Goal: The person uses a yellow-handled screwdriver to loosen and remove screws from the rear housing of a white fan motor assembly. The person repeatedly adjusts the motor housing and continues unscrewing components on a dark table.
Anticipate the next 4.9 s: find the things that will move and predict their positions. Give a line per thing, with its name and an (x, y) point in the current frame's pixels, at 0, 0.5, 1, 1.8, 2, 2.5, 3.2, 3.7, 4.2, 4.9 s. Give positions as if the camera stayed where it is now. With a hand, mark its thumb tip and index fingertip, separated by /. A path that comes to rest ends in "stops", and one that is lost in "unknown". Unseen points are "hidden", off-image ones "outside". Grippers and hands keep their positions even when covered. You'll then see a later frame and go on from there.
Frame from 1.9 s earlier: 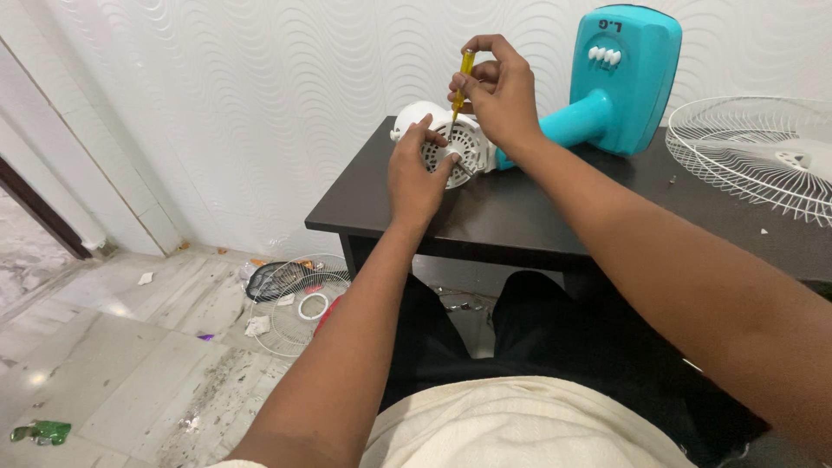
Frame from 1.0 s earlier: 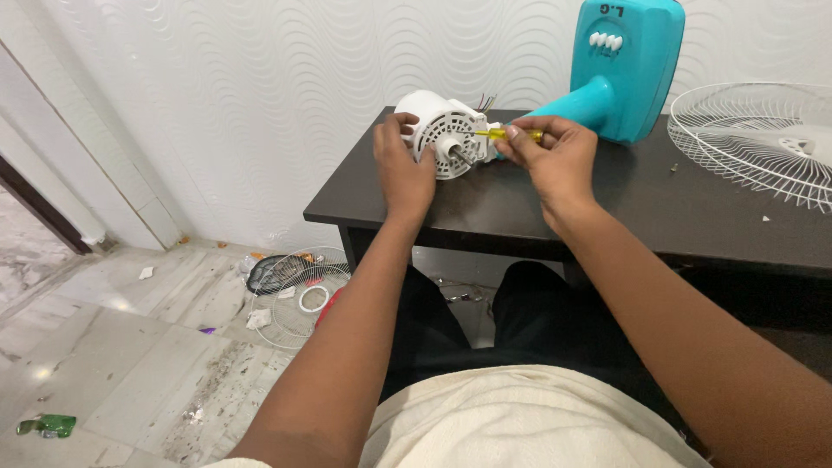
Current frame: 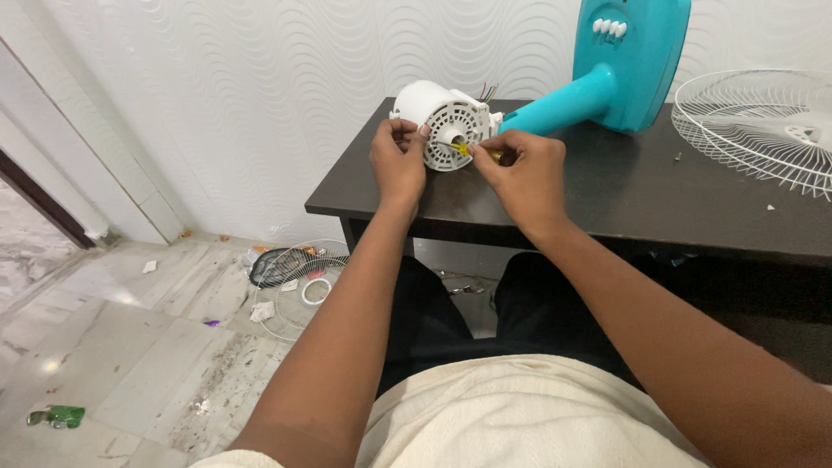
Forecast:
right hand: (474, 147)/(482, 145) (462, 168)/(470, 163) (466, 151)/(478, 166) (475, 168)/(467, 156) (455, 155)/(473, 159) (471, 158)/(458, 155) (460, 152)/(483, 158) (462, 165)/(472, 160) (467, 161)/(474, 153) (467, 162)/(468, 155)

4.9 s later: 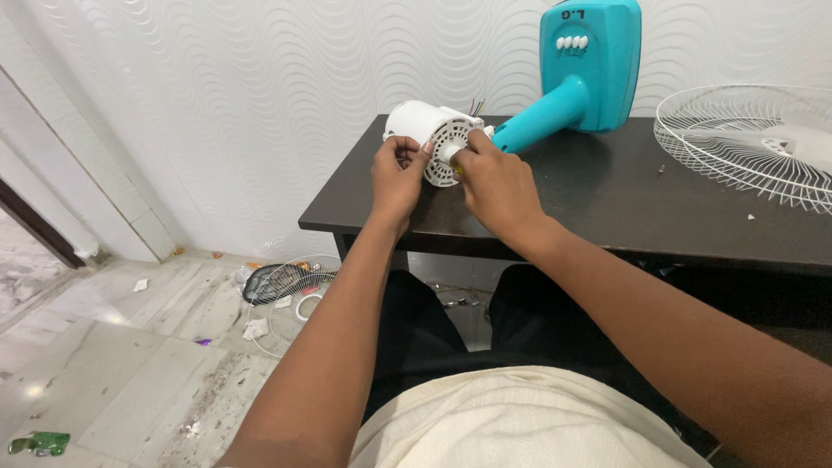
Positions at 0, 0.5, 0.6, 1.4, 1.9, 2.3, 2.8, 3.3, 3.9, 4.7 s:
left hand: (432, 145)/(422, 150) (432, 146)/(422, 151) (432, 144)/(422, 149) (432, 145)/(422, 150) (431, 145)/(421, 151) (431, 145)/(422, 150) (431, 144)/(421, 150) (430, 146)/(419, 152) (431, 145)/(421, 152) (426, 133)/(382, 114)

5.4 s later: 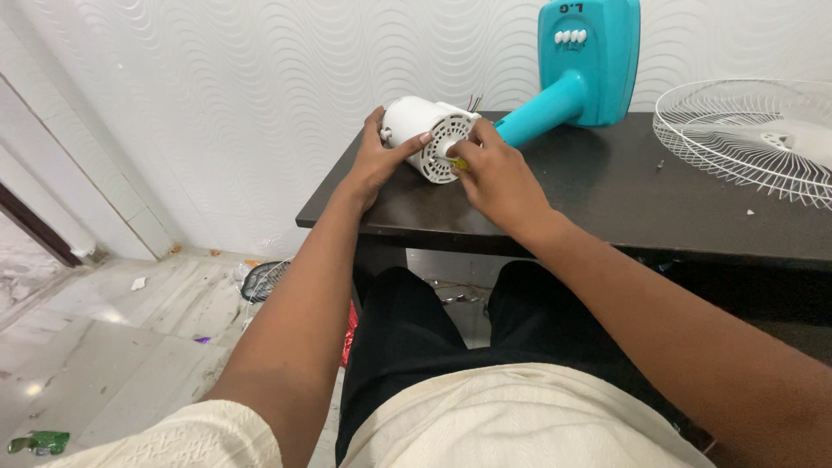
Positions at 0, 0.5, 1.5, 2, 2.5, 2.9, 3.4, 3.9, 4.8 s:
yellow-handled screwdriver: (459, 162) (458, 163) (460, 135) (458, 137) (474, 166) (469, 171) (462, 171) (461, 168) (462, 141)
right hand: (451, 171)/(452, 158) (457, 171)/(453, 160) (459, 137)/(460, 129) (456, 139)/(457, 129) (476, 161)/(478, 155) (469, 163)/(469, 162) (455, 176)/(457, 157) (455, 175)/(461, 161) (459, 147)/(465, 135)

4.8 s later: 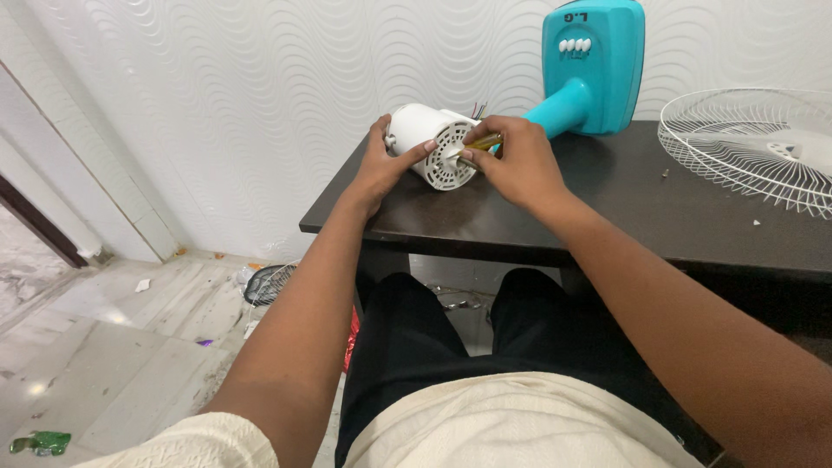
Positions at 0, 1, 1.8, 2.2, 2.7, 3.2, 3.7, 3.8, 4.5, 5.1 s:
yellow-handled screwdriver: (467, 148) (460, 129) (456, 121) (456, 117) (458, 118) (455, 121) (447, 152) (443, 159) (448, 159) (453, 171)
right hand: (463, 154)/(470, 142) (458, 130)/(462, 121) (456, 120)/(458, 115) (454, 112)/(462, 113) (455, 112)/(463, 115) (453, 121)/(466, 119) (446, 168)/(454, 149) (441, 178)/(450, 157) (447, 173)/(448, 155) (449, 177)/(449, 163)

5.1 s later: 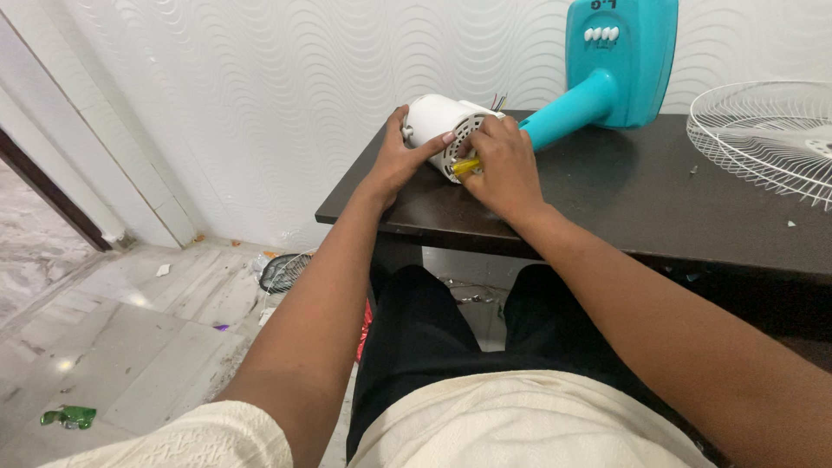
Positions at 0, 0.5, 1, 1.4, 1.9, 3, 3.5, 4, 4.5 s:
yellow-handled screwdriver: (471, 165) (476, 160) (473, 166) (472, 160) (474, 165) (474, 170) (471, 170) (534, 156) (493, 168)
right hand: (466, 171)/(466, 156) (467, 170)/(464, 154) (466, 167)/(468, 158) (465, 173)/(468, 156) (468, 172)/(467, 159) (461, 163)/(467, 156) (462, 165)/(469, 160) (510, 134)/(527, 150) (490, 172)/(489, 160)

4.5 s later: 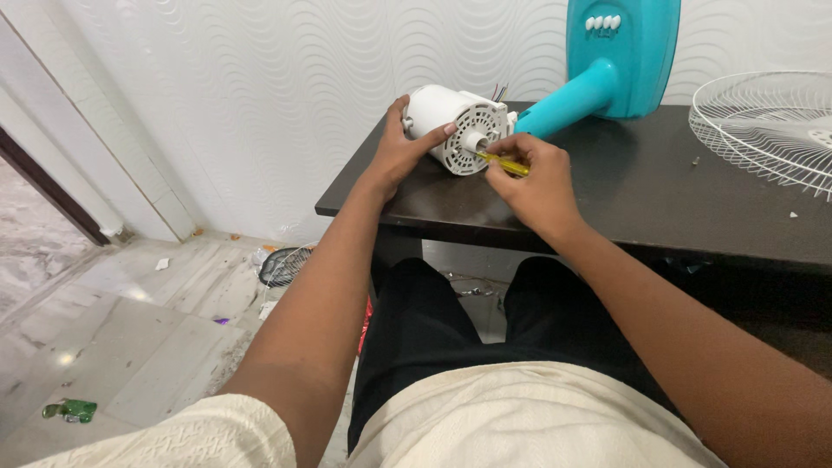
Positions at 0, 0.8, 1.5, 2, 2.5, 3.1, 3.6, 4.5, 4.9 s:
yellow-handled screwdriver: (495, 160) (491, 161) (485, 159) (487, 157) (484, 154) (495, 124) (497, 115) (490, 107) (486, 105)
right hand: (493, 164)/(492, 152) (487, 164)/(486, 151) (481, 167)/(482, 149) (479, 166)/(477, 151) (476, 162)/(475, 145) (485, 133)/(494, 117) (483, 120)/(492, 113) (479, 104)/(496, 106) (473, 101)/(475, 104)

